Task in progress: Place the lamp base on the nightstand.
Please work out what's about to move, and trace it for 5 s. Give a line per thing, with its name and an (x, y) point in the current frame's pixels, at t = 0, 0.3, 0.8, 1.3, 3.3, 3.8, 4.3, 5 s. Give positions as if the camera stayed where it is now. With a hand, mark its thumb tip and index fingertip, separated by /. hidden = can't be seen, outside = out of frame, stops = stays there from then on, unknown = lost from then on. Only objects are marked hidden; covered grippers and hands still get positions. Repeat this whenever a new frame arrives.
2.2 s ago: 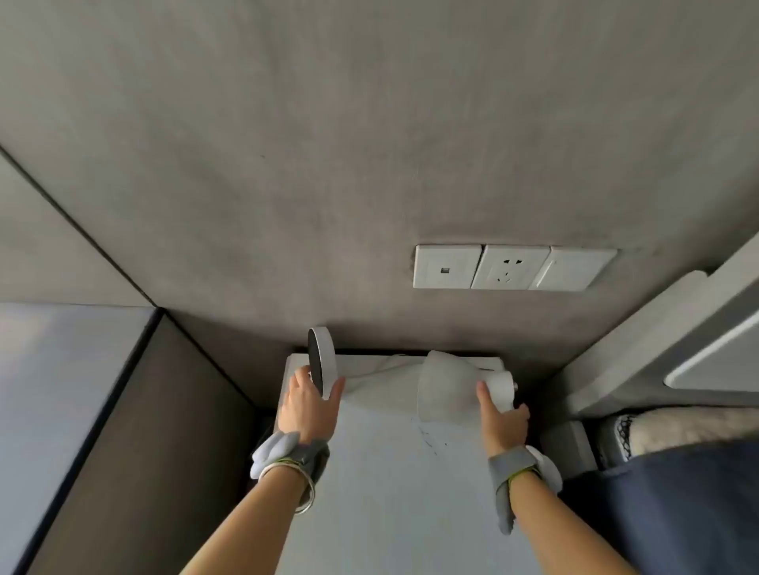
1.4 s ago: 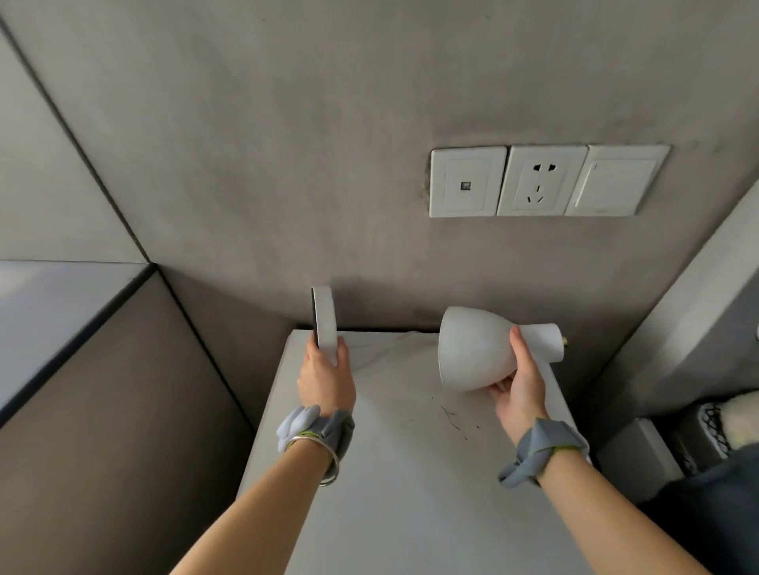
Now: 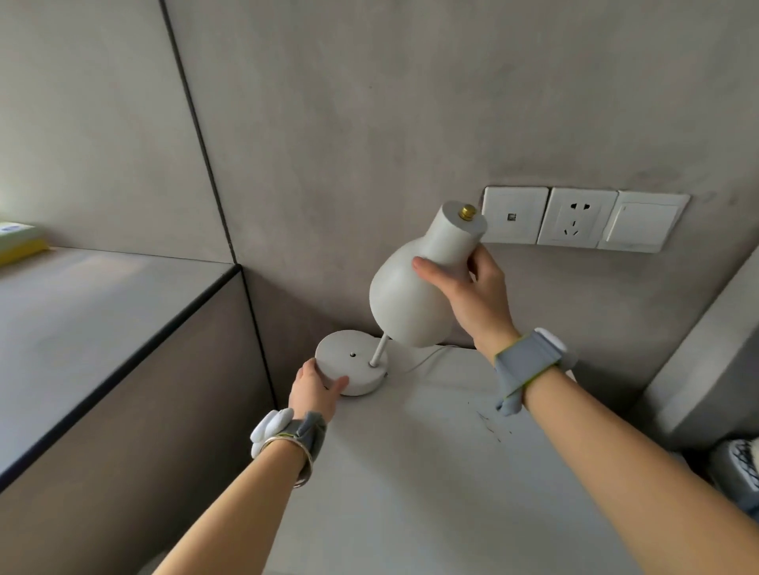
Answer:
white desk lamp with brass fittings: (415, 294) (400, 296) (402, 317) (380, 338) (532, 389) (601, 409) stops
left hand: (346, 375)/(316, 359) (343, 383)/(312, 366) (345, 383)/(316, 356) (342, 385)/(317, 355) (422, 447)/(380, 380) (475, 462)/(420, 391) (486, 472)/(423, 402) (421, 416)/(428, 395)
right hand: (418, 259)/(437, 244) (394, 263)/(416, 245) (396, 309)/(419, 268) (384, 360)/(408, 300) unknown

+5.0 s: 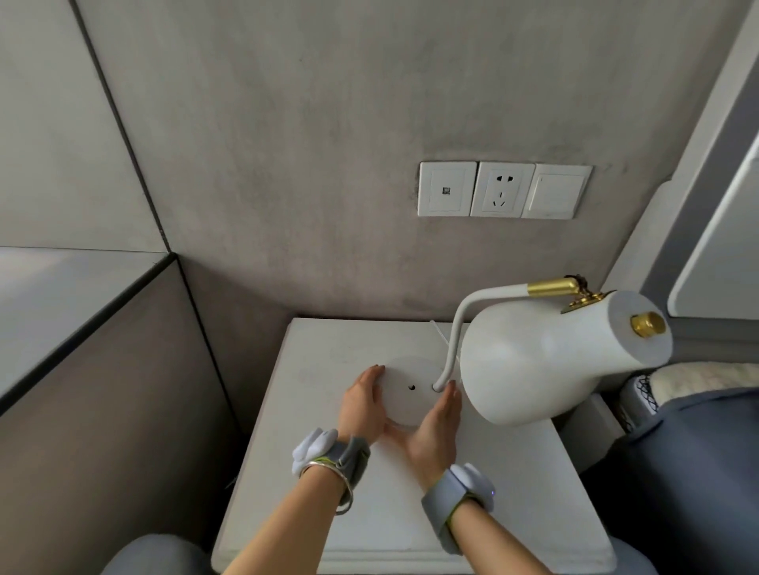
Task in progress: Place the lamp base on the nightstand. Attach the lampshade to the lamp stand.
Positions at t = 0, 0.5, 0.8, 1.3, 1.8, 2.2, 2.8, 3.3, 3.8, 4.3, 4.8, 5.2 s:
white desk lamp with brass fittings: (531, 358) (545, 339) (540, 341) (568, 342) (601, 341) (601, 336) (609, 381) (597, 390) (620, 426) (607, 430) (621, 421) (611, 392)
left hand: (374, 385)/(379, 366) (375, 401)/(372, 377) (394, 378)/(380, 356) (602, 355)/(558, 312) (656, 336)/(581, 282) (658, 331)/(580, 296) (638, 315)/(572, 297) (617, 271)/(576, 336) (636, 371)/(573, 319) (627, 358)/(575, 322) (646, 327)/(607, 354) (646, 295)/(632, 339)
right hand: (371, 419)/(441, 382) (381, 432)/(435, 374) (443, 419)/(458, 391) (587, 343)/(573, 332) (670, 300)/(606, 286) (655, 301)/(607, 290) (642, 268)/(627, 311) (600, 221)/(626, 270) (634, 323)/(572, 314) (635, 329)/(580, 348) (675, 300)/(581, 341) (621, 245)/(575, 320)

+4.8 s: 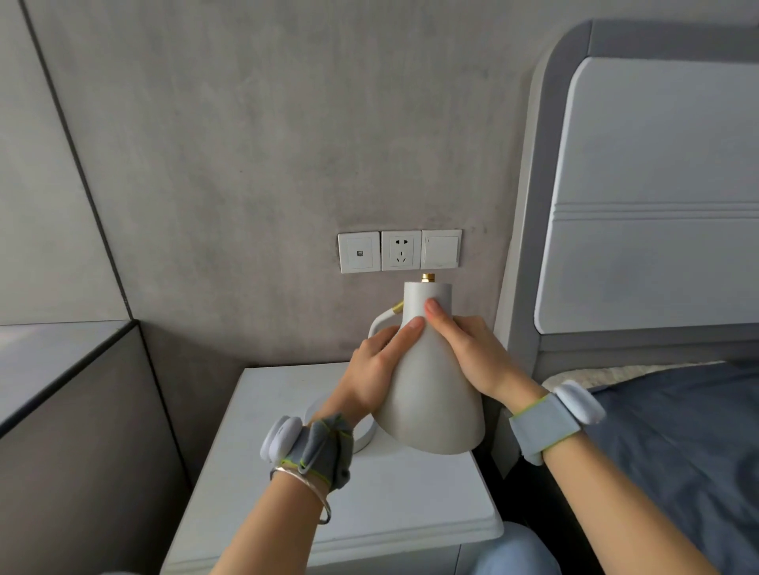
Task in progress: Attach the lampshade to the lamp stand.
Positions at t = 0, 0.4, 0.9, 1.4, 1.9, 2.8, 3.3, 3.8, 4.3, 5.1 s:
white desk lamp with brass fittings: (429, 382) (419, 363) (408, 374) (397, 380) (388, 361) (385, 318) (381, 300) (355, 300) (348, 290) (351, 301)
left hand: (423, 320)/(429, 346) (411, 301)/(432, 332) (409, 433)/(393, 338) (409, 436)/(401, 347) (395, 409)/(381, 327) (379, 272)/(380, 251) (356, 225)/(375, 231) (314, 241)/(344, 219) (299, 220)/(336, 226) (300, 241)/(344, 227)
right hand: (429, 303)/(415, 340) (405, 277)/(408, 327) (390, 288)/(398, 340) (412, 371)/(423, 309) (400, 406)/(411, 328) (401, 278)/(405, 256) (386, 229)/(380, 230) (409, 251)/(378, 230) (395, 233)/(368, 244) (419, 242)/(369, 240)

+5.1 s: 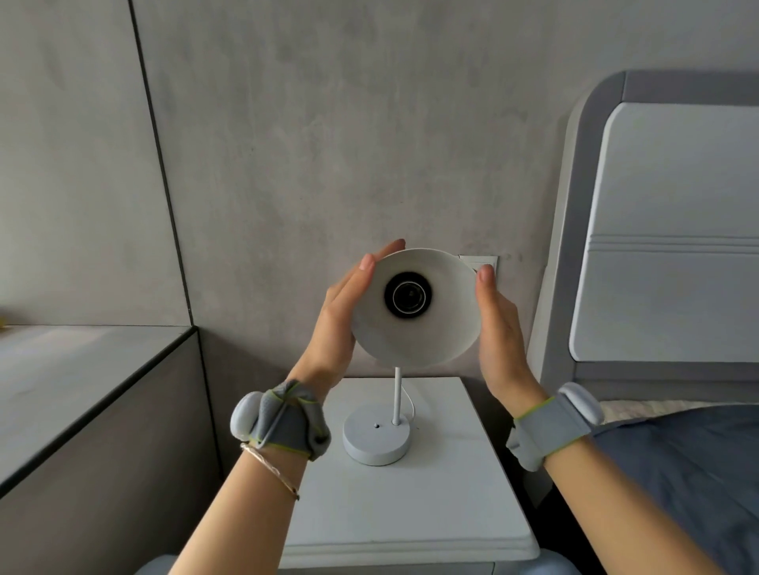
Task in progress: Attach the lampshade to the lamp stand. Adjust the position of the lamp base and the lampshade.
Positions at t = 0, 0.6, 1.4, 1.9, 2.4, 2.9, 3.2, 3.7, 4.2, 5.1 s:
white desk lamp with brass fittings: (415, 311) (431, 315) (499, 325) (515, 338) (526, 301) (530, 294) (535, 297) (521, 278) (510, 269) (503, 265)
left hand: (380, 259)/(409, 249) (337, 303)/(384, 292) (342, 414)/(342, 408) (347, 419)/(348, 414) (352, 437)/(342, 425) (348, 434)/(339, 429) (349, 422)/(350, 413) (345, 430)/(341, 422) (348, 429)/(341, 425) (388, 352)/(385, 335)
right hand: (477, 263)/(432, 260) (498, 305)/(458, 289) (356, 462)/(402, 427) (345, 448)/(374, 414) (368, 469)/(388, 400) (377, 475)/(404, 402) (349, 475)/(407, 423) (358, 468)/(404, 410) (365, 466)/(403, 405) (491, 334)/(516, 317)

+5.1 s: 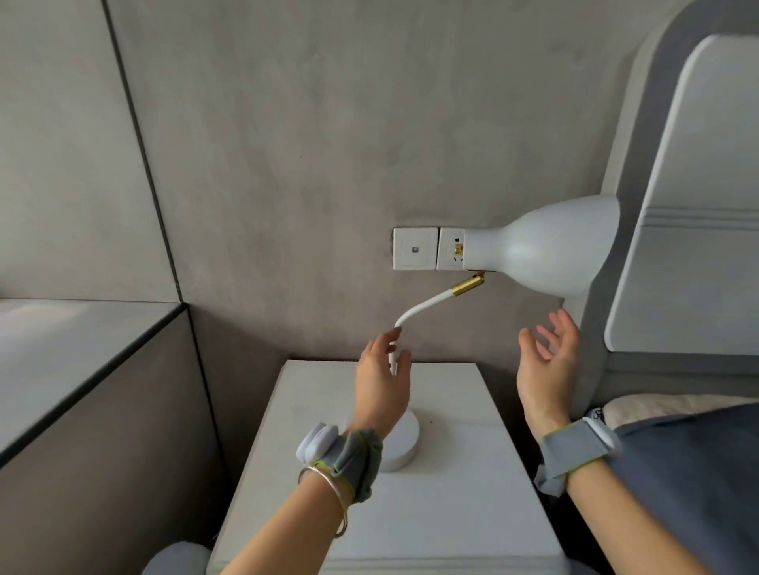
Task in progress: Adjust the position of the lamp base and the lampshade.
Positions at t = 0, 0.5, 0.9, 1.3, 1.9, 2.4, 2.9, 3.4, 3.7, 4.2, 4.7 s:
white desk lamp with brass fittings: (548, 247) (541, 248) (535, 258) (493, 261) (466, 272) (401, 284) (376, 303) (393, 303) (401, 303) (399, 302) (404, 298)
left hand: (403, 347)/(399, 327) (452, 327)/(432, 292) (448, 329)/(432, 294) (420, 309)/(416, 290) (389, 251)/(407, 220) (318, 254)/(347, 248) (288, 280)/(323, 269) (317, 262)/(348, 252) (338, 232)/(376, 200) (340, 224)/(393, 218) (351, 221)/(400, 219)
right hand: (526, 329)/(557, 310) (546, 328)/(561, 302) (539, 343)/(538, 313) (458, 349)/(457, 308) (445, 346)/(447, 304) (466, 267)/(451, 224) (437, 280)/(419, 236) (457, 271)/(428, 237) (455, 254)/(419, 225) (456, 245)/(420, 229) (463, 239)/(421, 239)

